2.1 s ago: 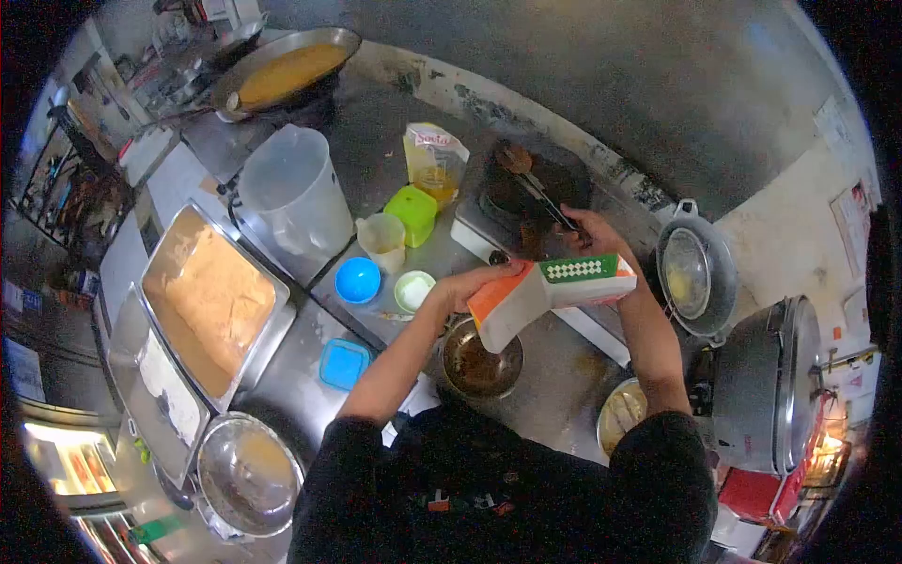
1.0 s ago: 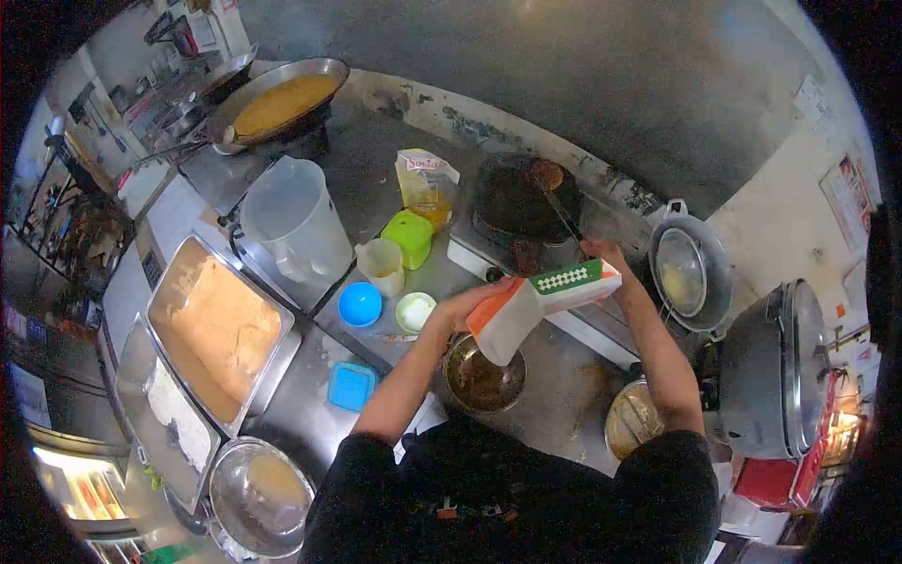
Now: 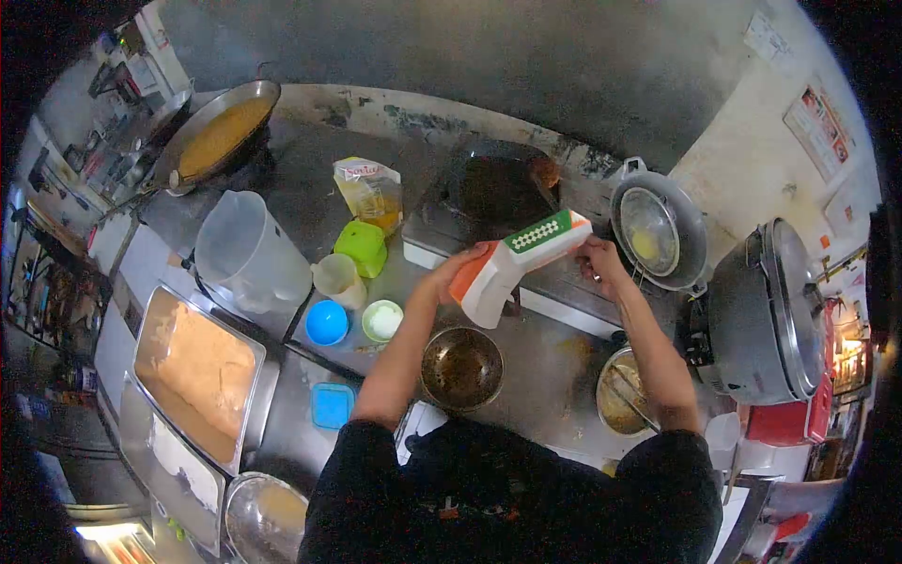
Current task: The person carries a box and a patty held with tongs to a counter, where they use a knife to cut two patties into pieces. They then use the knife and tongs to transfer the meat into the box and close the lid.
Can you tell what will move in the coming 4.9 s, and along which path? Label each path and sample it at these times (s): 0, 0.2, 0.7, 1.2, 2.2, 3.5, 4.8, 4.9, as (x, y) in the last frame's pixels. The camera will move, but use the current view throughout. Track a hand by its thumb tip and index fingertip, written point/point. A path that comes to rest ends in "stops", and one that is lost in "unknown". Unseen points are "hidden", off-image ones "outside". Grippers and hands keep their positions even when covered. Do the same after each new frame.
orange, green and white takeaway box: (513, 261) (488, 261) (298, 316) (263, 372) (212, 471) hidden hidden hidden
metal tongs with black handles: (552, 202) (568, 224) (565, 183) (602, 80) (434, 181) outside hidden hidden
lighter brown meat patty: (544, 171) (543, 167) (539, 116) outside (405, 74) hidden hidden hidden
darker brown meat patty: hidden hidden hidden outside (388, 59) hidden hidden hidden
left hand: (481, 243)/(498, 252) (450, 249)/(474, 250) (261, 360)/(289, 327) unknown
right hand: (576, 245)/(573, 245) (579, 247)/(575, 250) (584, 232)/(586, 219) (631, 152)/(633, 128) (491, 249)/(489, 212) outside unknown

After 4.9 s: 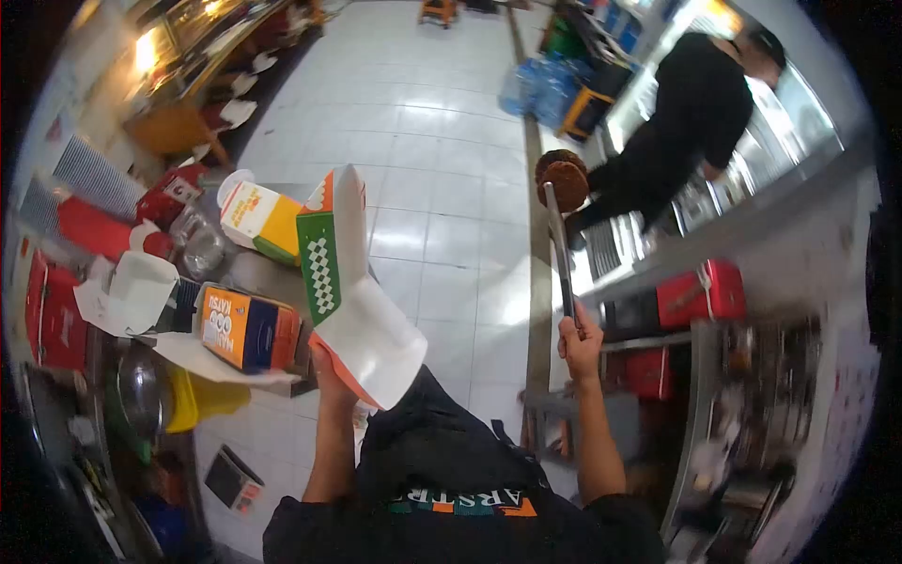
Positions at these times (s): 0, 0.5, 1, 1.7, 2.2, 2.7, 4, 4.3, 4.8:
orange, green and white takeaway box: (352, 292) (340, 105) (263, 72) (220, 24) (198, 50) (184, 67) stops
metal tongs with black handles: (562, 254) (474, 57) (370, 1) (292, 2) (229, 31) (236, 21) (231, 26) (221, 30) (219, 29)
lighter brown meat patty: (564, 185) (455, 22) outside outside (221, 40) (213, 47) stops
darker brown meat patty: (560, 164) (443, 10) outside outside (243, 13) (215, 30) stops
left hand: (308, 346)/(343, 306) (311, 111)/(329, 104) (259, 66)/(262, 66) (218, 19)/(223, 16) (199, 43)/(196, 48) (184, 62)/(177, 66) (211, 42)/(207, 46) (214, 40)/(210, 44) (224, 28)/(227, 30)
right hand: (565, 321)/(568, 299) (488, 84)/(489, 78) (383, 10)/(384, 11) (300, 2)/(301, 4) (239, 27)/(239, 31) (245, 9)/(245, 15) (239, 17)/(237, 22) (231, 22)/(227, 25) (232, 20)/(229, 25)

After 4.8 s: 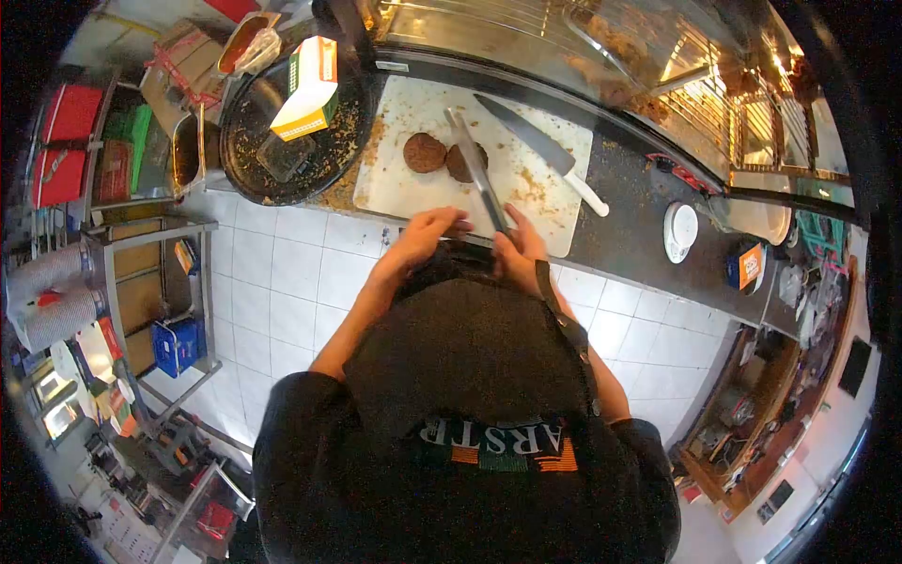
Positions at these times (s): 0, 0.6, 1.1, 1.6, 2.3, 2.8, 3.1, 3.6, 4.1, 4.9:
metal tongs with black handles: (478, 172) (446, 187) (426, 186) (430, 189) (442, 183) (450, 182) stops
large knife with white handle: (547, 151) (554, 158) (518, 216) (495, 202) (495, 188) (496, 180) (492, 179) (493, 184) (495, 198) (509, 230)
left hand: (453, 209)/(465, 215) (426, 224)/(413, 226) (405, 223)/(394, 222) (407, 225)/(397, 225) (419, 219)/(409, 220) (426, 216)/(414, 217) stops
right hand: (492, 244)/(506, 209) (570, 197)/(579, 174) (515, 250)/(519, 244) (498, 243)/(501, 236) (500, 231)/(506, 221) (500, 231)/(509, 216) (497, 233)/(505, 212) (492, 237)/(498, 213) (497, 253)/(505, 231) (517, 289)/(515, 258)

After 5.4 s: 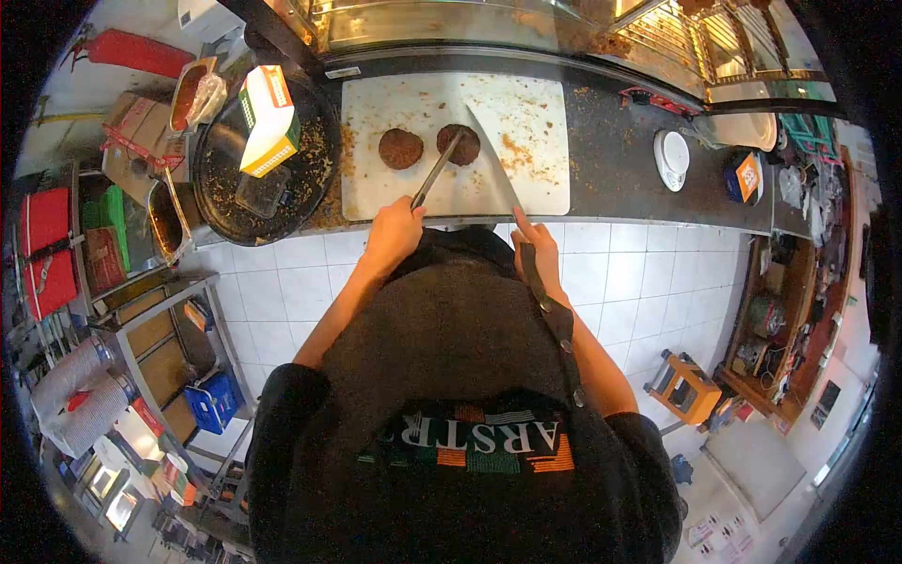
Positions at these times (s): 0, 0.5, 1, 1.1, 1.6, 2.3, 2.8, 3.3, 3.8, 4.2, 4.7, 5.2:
metal tongs with black handles: (435, 172) (433, 176) (434, 174) (434, 173) (434, 173) (430, 177) (480, 203) (532, 200) (519, 202) (367, 183) (363, 181) (363, 160)
large knife with white handle: (505, 185) (481, 165) (477, 155) (475, 154) (478, 157) (535, 170) (558, 187) (581, 195) (568, 207) (543, 222) (462, 214) (470, 225)
left hand: (421, 208)/(410, 210) (421, 208)/(411, 211) (420, 207)/(411, 209) (422, 206)/(411, 208) (421, 207)/(411, 209) (416, 214)/(406, 221) (452, 234)/(441, 225) (506, 220)/(493, 226) (499, 221)/(484, 229) (362, 232)/(355, 233) (356, 221)/(349, 201) (353, 204)/(349, 184)
right hand: (516, 235)/(516, 211) (499, 217)/(499, 191) (494, 203)/(492, 180) (493, 203)/(492, 179) (493, 201)/(491, 178) (542, 205)/(541, 189) (568, 211)/(555, 207) (590, 223)/(577, 235) (580, 245)/(567, 251) (552, 258)/(552, 260) (487, 231)/(488, 240) (493, 249)/(491, 253)

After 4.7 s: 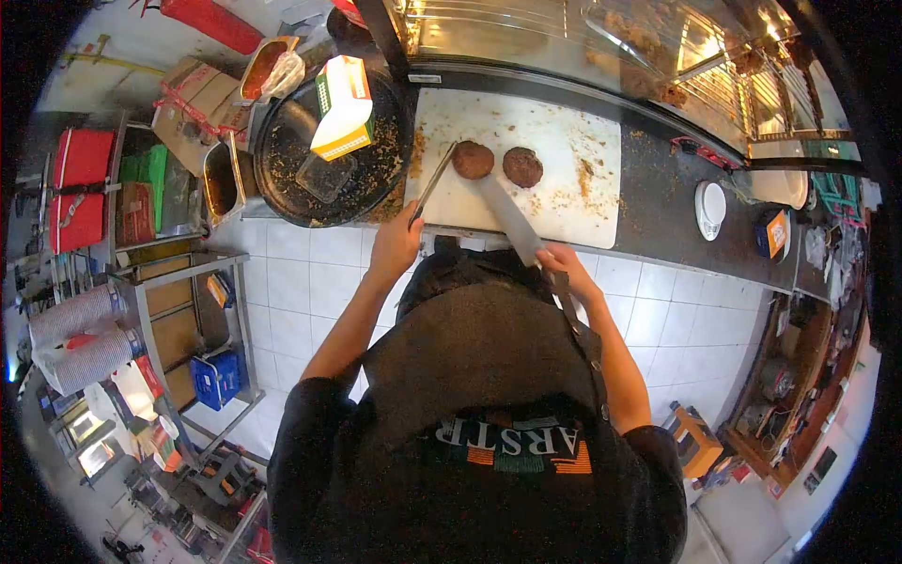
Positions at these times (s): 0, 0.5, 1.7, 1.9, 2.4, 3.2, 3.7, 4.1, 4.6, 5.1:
metal tongs with black handles: (433, 183) (438, 163) (480, 176) (466, 176) (442, 187) (445, 195) (445, 192) (445, 188) (444, 191) (436, 194)
lighter brown meat patty: (472, 159) (480, 154) (517, 164) (497, 162) (487, 169) stops
large knife with white handle: (519, 233) (526, 244) (569, 240) (547, 236) (542, 241) (494, 173) (490, 163) (490, 160) (489, 165) (509, 168)
left hand: (420, 220)/(415, 200) (423, 203)/(420, 183) (466, 209)/(461, 192) (455, 213)/(449, 195) (429, 225)/(424, 208) (423, 228)/(423, 210) (422, 225)/(421, 205) (419, 222)/(420, 202) (415, 224)/(417, 205) (410, 221)/(413, 199)
right hand: (540, 252)/(538, 261) (544, 269)/(540, 274) (584, 273)/(581, 280) (570, 271)/(569, 276) (571, 284)/(571, 280) (509, 218)/(517, 215) (509, 206)/(512, 202) (508, 207)/(512, 204) (510, 213)/(514, 211) (523, 212)/(528, 212)

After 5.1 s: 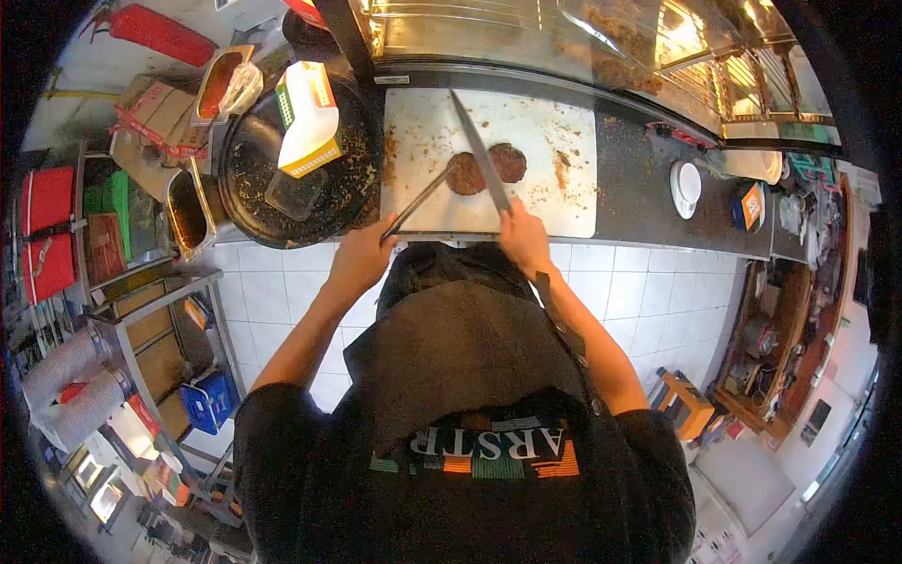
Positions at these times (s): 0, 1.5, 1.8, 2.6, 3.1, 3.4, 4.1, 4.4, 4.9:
metal tongs with black handles: (416, 204) (424, 197) (421, 194) (412, 190) (490, 164) (491, 168) (503, 185) stops
large knife with white handle: (488, 169) (470, 172) (468, 169) (508, 176) (559, 245) (586, 250) (536, 169) stops
left hand: (393, 236)/(393, 212) (404, 238)/(398, 215) (399, 234)/(396, 212) (396, 229)/(392, 205) (467, 192)/(466, 178) (470, 203)/(465, 182) (479, 222)/(477, 201) (480, 218)/(478, 199) (476, 210)/(474, 199)
right hand: (505, 213)/(509, 212) (489, 213)/(495, 200) (486, 216)/(495, 198) (519, 222)/(524, 218) (577, 282)/(578, 281) (606, 291)/(607, 291) (567, 207)/(567, 205) (564, 205)/(565, 203) (559, 205)/(560, 202)

